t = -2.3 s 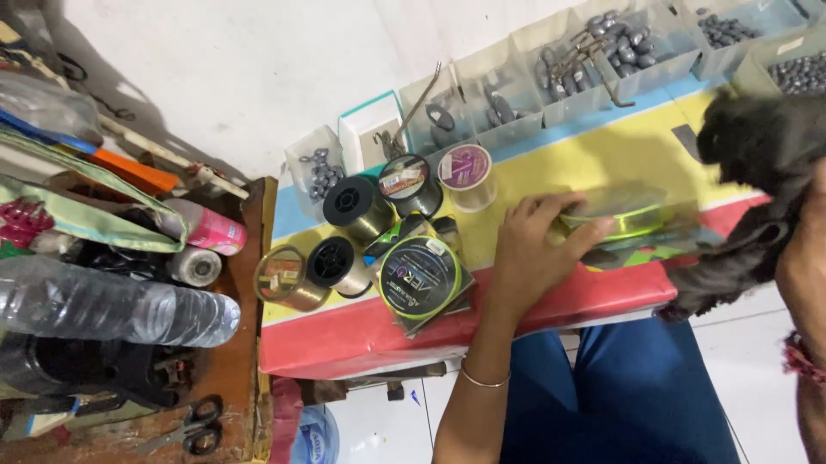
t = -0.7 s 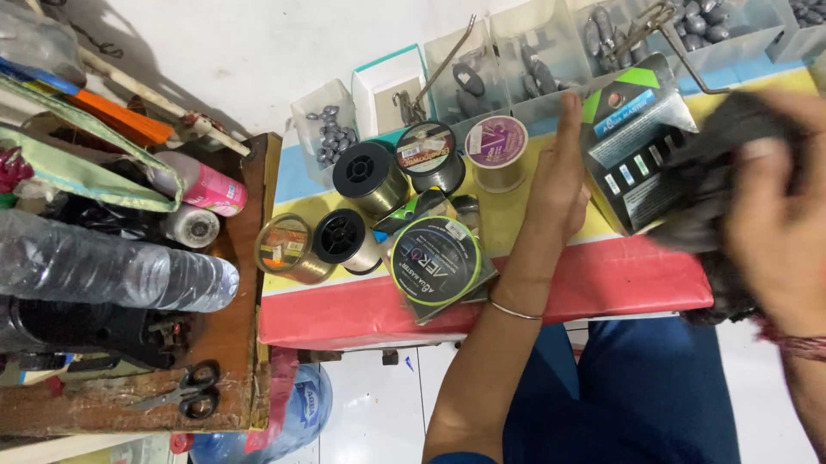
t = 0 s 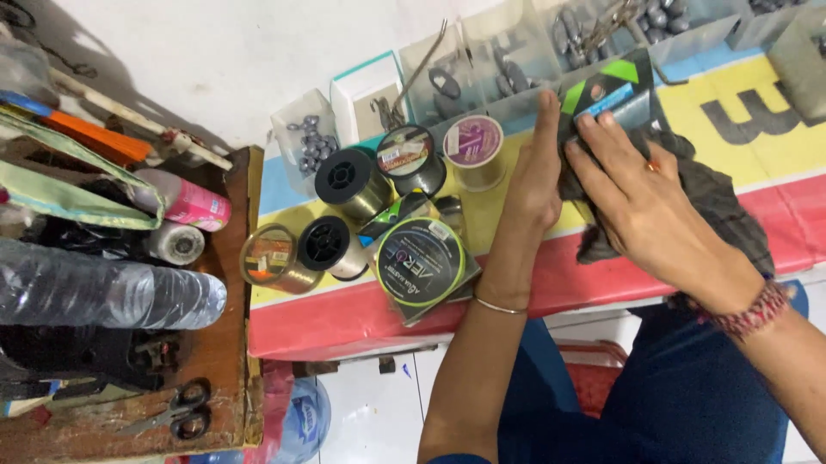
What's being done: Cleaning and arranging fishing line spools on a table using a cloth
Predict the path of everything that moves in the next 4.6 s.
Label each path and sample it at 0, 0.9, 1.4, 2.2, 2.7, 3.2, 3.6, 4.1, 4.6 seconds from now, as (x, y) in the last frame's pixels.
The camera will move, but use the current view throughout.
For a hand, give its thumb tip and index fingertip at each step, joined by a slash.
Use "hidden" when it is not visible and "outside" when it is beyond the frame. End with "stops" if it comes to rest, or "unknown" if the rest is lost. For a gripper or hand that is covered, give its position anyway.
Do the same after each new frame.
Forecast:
dark grey cloth: (690, 206) (664, 161) (680, 180) (711, 216) (742, 244) (744, 248) (672, 286) (672, 230) (677, 226)
packaged neon green fishing line spool: (613, 129) (600, 154) (601, 148) (569, 140) (721, 101) (758, 122) (701, 112) stops
packaged neon green fishing line spool: (418, 258) (418, 258) (418, 258) (418, 258) (418, 258) (418, 258) (418, 258) (418, 258) (455, 245)
left hand: (546, 94)/(565, 99) (578, 105)/(597, 128) (555, 111)/(583, 114) (502, 121)/(535, 116) (709, 95)/(723, 38) (778, 188)/(796, 144) (715, 223)/(713, 172) (450, 266)/(380, 229) (493, 277)/(466, 234)
right hand: (603, 195)/(573, 146) (624, 107)/(609, 46) (632, 143)/(619, 83) (629, 198)/(643, 136) (665, 239)/(644, 215) (666, 245)/(661, 239) (677, 244)/(670, 243) (671, 234)/(652, 211) (669, 233)/(648, 215)

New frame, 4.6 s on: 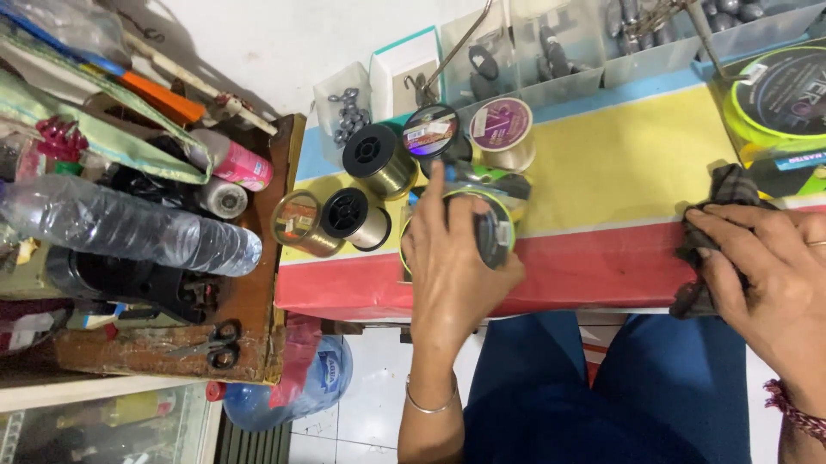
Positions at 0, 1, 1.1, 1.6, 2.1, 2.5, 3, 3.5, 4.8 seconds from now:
dark grey cloth: (723, 232) (706, 213) (701, 211) (695, 232) (713, 268) (693, 236) (697, 243) (687, 254) (666, 206)
packaged neon green fishing line spool: (475, 226) (590, 228) (591, 225) (594, 228) (594, 226) (598, 225) (595, 227) (599, 228) (590, 228)
left hand: (508, 262)/(485, 216) (620, 276)/(584, 172) (618, 274)/(578, 171) (611, 276)/(584, 175) (609, 274)/(577, 177) (616, 275)/(582, 176) (612, 274)/(573, 174) (615, 275)/(583, 175) (608, 269)/(573, 178)
right hand: (712, 239)/(691, 216) (630, 203)/(614, 165) (644, 226)/(627, 188) (653, 221)/(621, 191) (699, 289)/(667, 257) (710, 216)/(672, 178) (656, 234)/(638, 219) (669, 237)/(648, 232) (642, 230)/(630, 204)

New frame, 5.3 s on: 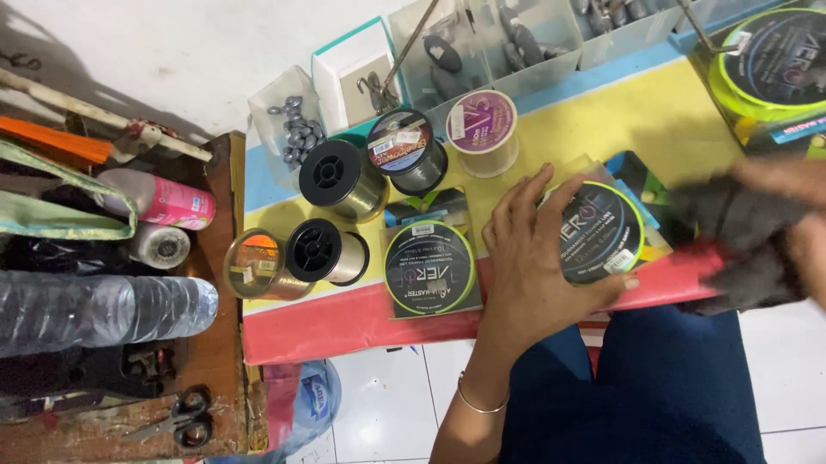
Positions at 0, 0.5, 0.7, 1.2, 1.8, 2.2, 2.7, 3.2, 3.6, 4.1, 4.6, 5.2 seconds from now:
dark grey cloth: (742, 238) (704, 190) (688, 169) (696, 216) (676, 195) (724, 245) (699, 239) (645, 180) (695, 214) (669, 192) (756, 279) (747, 311)
packaged neon green fishing line spool: (601, 228) (608, 230) (605, 230) (602, 228) (604, 230) (604, 227) (597, 228) (605, 231) (597, 223) (601, 226) (616, 218) (640, 251)
left hand: (632, 283)/(581, 180) (639, 287)/(582, 180) (636, 286)/(584, 181) (626, 284)/(573, 178) (631, 280)/(574, 182) (628, 283)/(577, 179) (624, 281)/(572, 180) (639, 284)/(582, 173) (626, 278)/(567, 176) (628, 278)/(576, 176) (651, 256)/(579, 165) (690, 265)/(619, 147)

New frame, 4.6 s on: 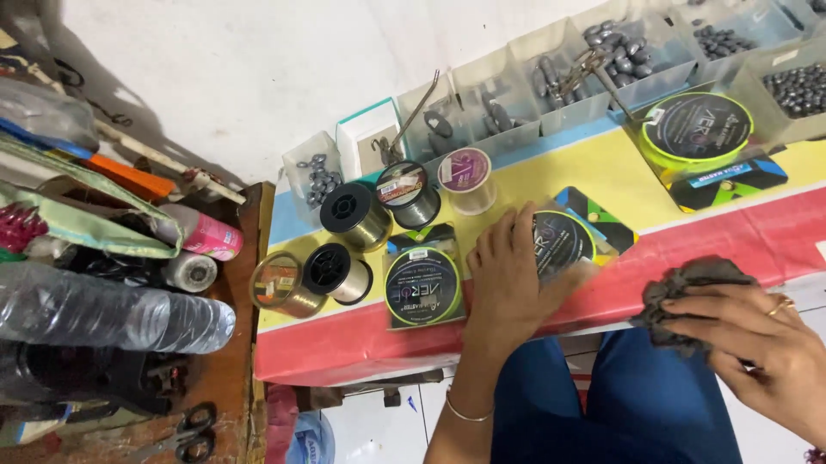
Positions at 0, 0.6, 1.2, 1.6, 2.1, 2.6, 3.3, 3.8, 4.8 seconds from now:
dark grey cloth: (690, 299) (700, 337) (656, 208) (632, 242) (649, 243) (639, 244) (616, 275) (612, 277) (634, 313)
packaged neon green fishing line spool: (565, 242) (587, 270) (582, 212) (568, 206) (574, 218) (568, 226) (538, 237) (540, 242) (549, 247)
left hand: (589, 268)/(538, 204) (619, 274)/(568, 192) (588, 233)/(571, 201) (560, 219)/(555, 202) (563, 226)/(557, 208) (551, 225)/(546, 207) (509, 228)/(511, 200) (514, 232)/(516, 203) (504, 225)/(512, 209)
right hand: (715, 333)/(666, 325) (734, 341)/(705, 302) (680, 223)/(683, 177) (651, 250)/(640, 246) (669, 246)/(656, 264) (659, 237)/(646, 256) (631, 269)/(619, 273) (610, 269)/(600, 247) (642, 301)/(624, 275)

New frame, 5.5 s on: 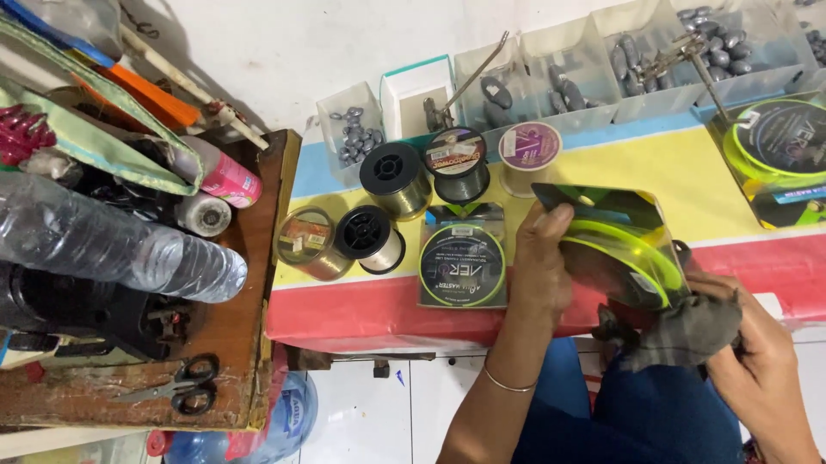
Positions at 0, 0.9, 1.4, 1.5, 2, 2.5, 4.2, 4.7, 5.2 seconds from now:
dark grey cloth: (678, 329) (631, 281) (631, 286) (633, 290) (651, 296) (733, 304) hidden (625, 283) (638, 249)
packaged neon green fishing line spool: (613, 247) (598, 230) (592, 227) (590, 228) (599, 230) (651, 227) (666, 228) (654, 224) (641, 203)
left hand: (569, 214)/(579, 187) (612, 234)/(591, 185) (595, 238)/(597, 226) (594, 244)/(589, 219) (558, 219)/(599, 195) (590, 213)/(610, 212) (637, 234)/(596, 182) (583, 230)/(598, 197) (582, 229)/(603, 193)
right hand: (698, 315)/(683, 289) (628, 305)/(642, 257) (632, 303)/(642, 249) (639, 300)/(639, 253) (668, 304)/(667, 253) (733, 321)/(749, 271) unknown

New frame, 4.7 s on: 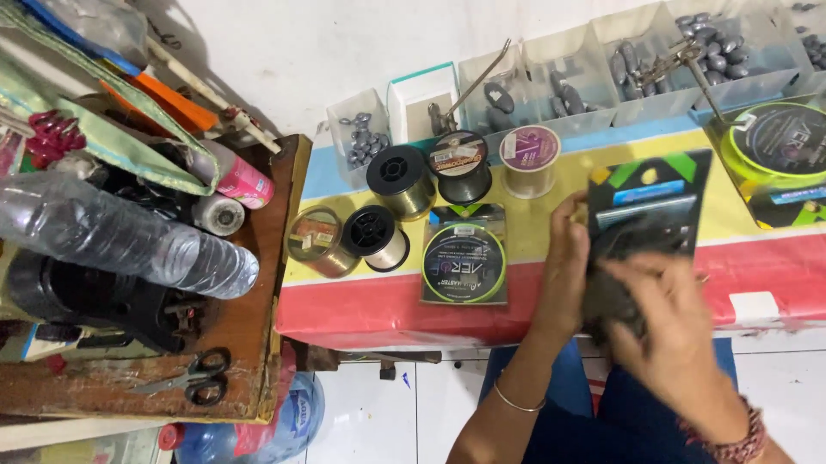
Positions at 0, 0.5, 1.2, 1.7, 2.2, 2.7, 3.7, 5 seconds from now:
dark grey cloth: (619, 284) (630, 250) (611, 237) (607, 246) (609, 289) (600, 275) (647, 229) (622, 263)
packaged neon green fishing line spool: (645, 226) (634, 205) (652, 219) (638, 213) (614, 221) (617, 217) (610, 232) (600, 224)
left hand: (576, 231)/(593, 200) (575, 229)/(598, 195) (570, 232)/(595, 215) (568, 232)/(592, 220) (555, 228)/(578, 211) (557, 224)/(566, 216) (590, 235)/(601, 231) (564, 234)/(571, 213)
right hand: (623, 311)/(616, 260) (633, 274)/(629, 212) (631, 244)/(615, 193) (625, 257)/(614, 196) (633, 293)/(622, 245) (609, 296)/(603, 255) (648, 243)/(650, 183) (637, 272)/(627, 223)

